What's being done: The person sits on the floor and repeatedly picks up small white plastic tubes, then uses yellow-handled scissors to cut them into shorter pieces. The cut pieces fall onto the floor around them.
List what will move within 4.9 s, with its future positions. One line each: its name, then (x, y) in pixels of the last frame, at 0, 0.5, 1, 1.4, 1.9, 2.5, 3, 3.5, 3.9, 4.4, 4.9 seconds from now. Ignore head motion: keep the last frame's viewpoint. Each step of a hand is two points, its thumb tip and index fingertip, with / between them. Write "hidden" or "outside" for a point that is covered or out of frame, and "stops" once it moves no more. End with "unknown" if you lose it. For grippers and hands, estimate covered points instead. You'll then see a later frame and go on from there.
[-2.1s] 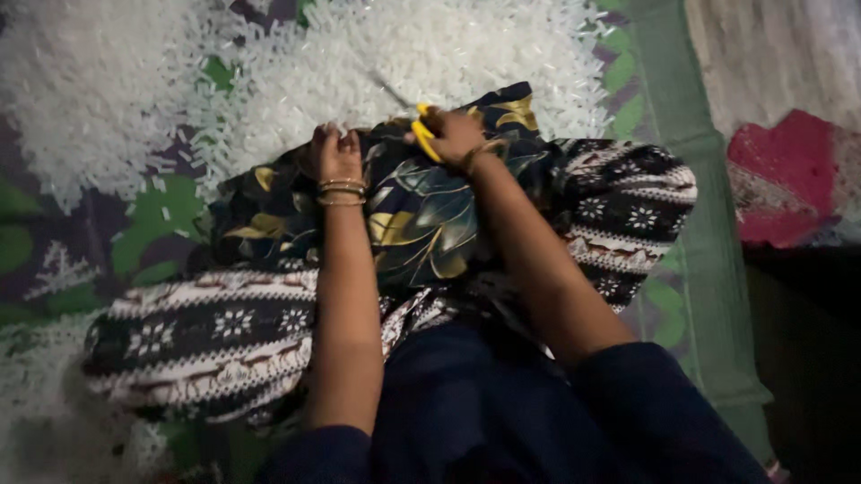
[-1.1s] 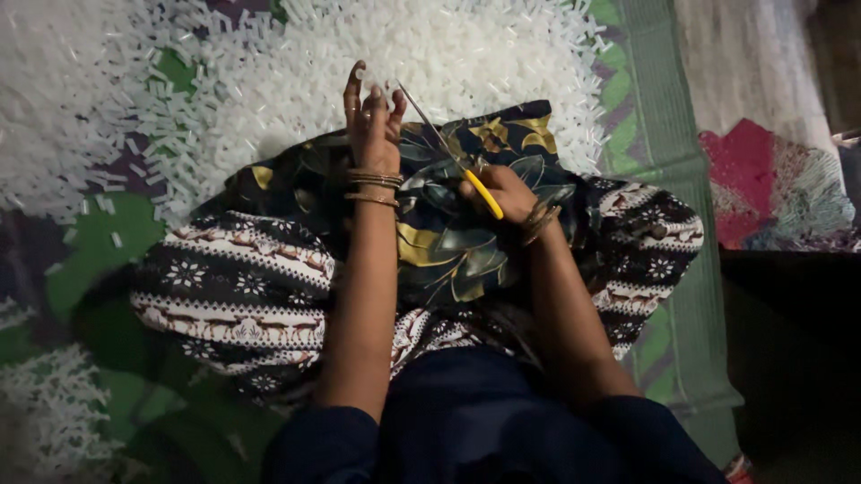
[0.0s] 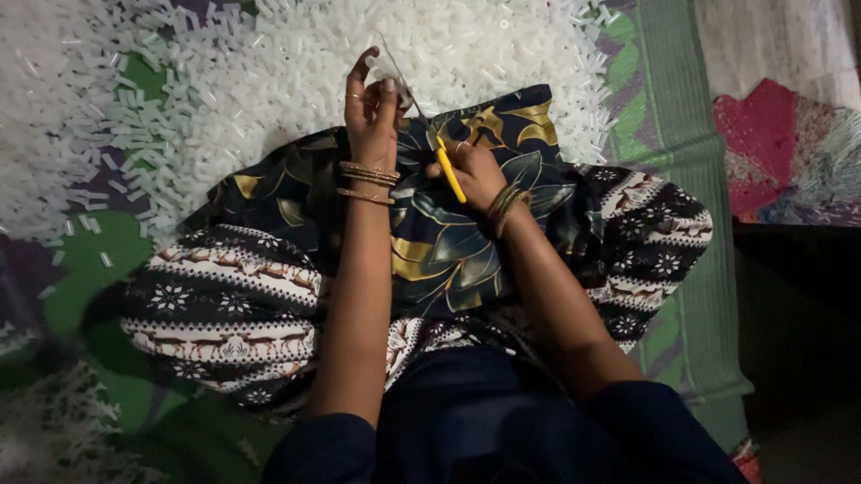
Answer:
yellow-handled scissors: (426, 124) (429, 126) (428, 130) (428, 129) (426, 124) (429, 111) (426, 111) (438, 76) (466, 70) (405, 112) (409, 115)
small bunch of white plastic tubes: (386, 75) (387, 81) (389, 84) (390, 87) (391, 84) (400, 89) (396, 95) (395, 98) (405, 107) (351, 65) (351, 54)
left hand: (392, 83)/(373, 52) (389, 91)/(373, 58) (395, 93)/(380, 64) (395, 96)/(380, 66) (395, 93)/(385, 62) (403, 98)/(393, 69) (406, 102)/(389, 70) (414, 107)/(402, 93) (419, 102)/(403, 83) (361, 65)/(350, 57) (359, 61)/(347, 47)
right hand: (436, 165)/(439, 157) (435, 171)/(438, 162) (437, 173)/(437, 168) (434, 173)/(437, 163) (437, 165)/(436, 145) (432, 155)/(437, 148) (433, 153)/(436, 144) (419, 121)/(422, 104) (433, 112)/(435, 112) (407, 156)/(423, 146) (417, 159)/(420, 149)

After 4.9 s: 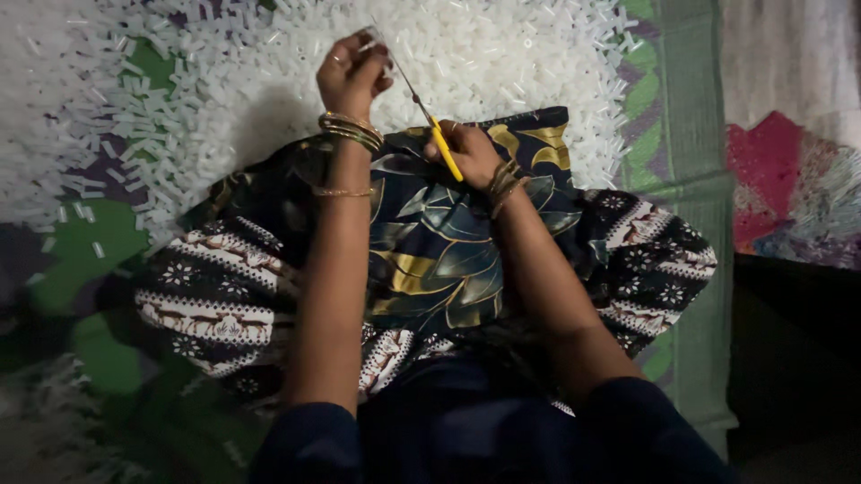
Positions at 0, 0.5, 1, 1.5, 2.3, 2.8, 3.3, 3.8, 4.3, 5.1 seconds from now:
yellow-handled scissors: (422, 108) (426, 102) (426, 101) (426, 95) (456, 81) (450, 85) (433, 93) (434, 97) (432, 124) (430, 112)
small bunch of white plastic tubes: (371, 43) (391, 44) (398, 66) (400, 70) (366, 119) (240, 17) hidden hidden hidden hidden
small bunch of white plastic tubes: hidden hidden hidden hidden hidden hidden outside (352, 44) (349, 51) (385, 61)
left hand: (379, 50)/(368, 36) (394, 50)/(387, 43) (399, 67)/(392, 60) (406, 76)/(395, 50) (346, 100)/(347, 86) (191, 35)/(196, 8) (307, 32)/outside (342, 39)/(334, 26) (334, 42)/(335, 31) (391, 69)/(381, 38)
right hand: (428, 152)/(430, 143) (429, 142)/(432, 138) (427, 143)/(435, 133) (427, 137)/(433, 135) (439, 120)/(443, 117) (445, 125)/(447, 112) (443, 136)/(450, 116) (433, 136)/(440, 135) (447, 145)/(448, 154) (439, 147)/(446, 155)

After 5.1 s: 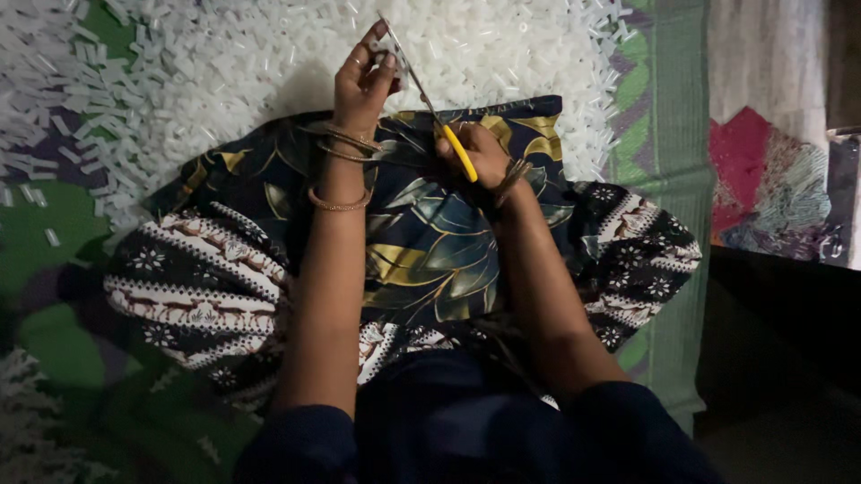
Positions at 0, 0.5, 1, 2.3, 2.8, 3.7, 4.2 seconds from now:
yellow-handled scissors: (430, 108) (431, 109) (431, 109) (435, 102) (431, 101) (468, 90) (472, 86)
small bunch of white plastic tubes: (386, 50) (386, 46) (382, 47) (392, 54) (399, 55) (405, 71) (434, 99)
left hand: (392, 59)/(383, 24) (393, 54)/(394, 44) (385, 51)/(392, 43) (394, 57)/(400, 54) (397, 59)/(404, 67) (413, 81)/(409, 59) (444, 112)/(435, 76)
right hand: (439, 145)/(444, 152) (437, 143)/(446, 155) (433, 146)/(449, 153) (434, 141)/(441, 133) (432, 139)/(441, 137) (435, 136)/(450, 122) (445, 124)/(451, 109)

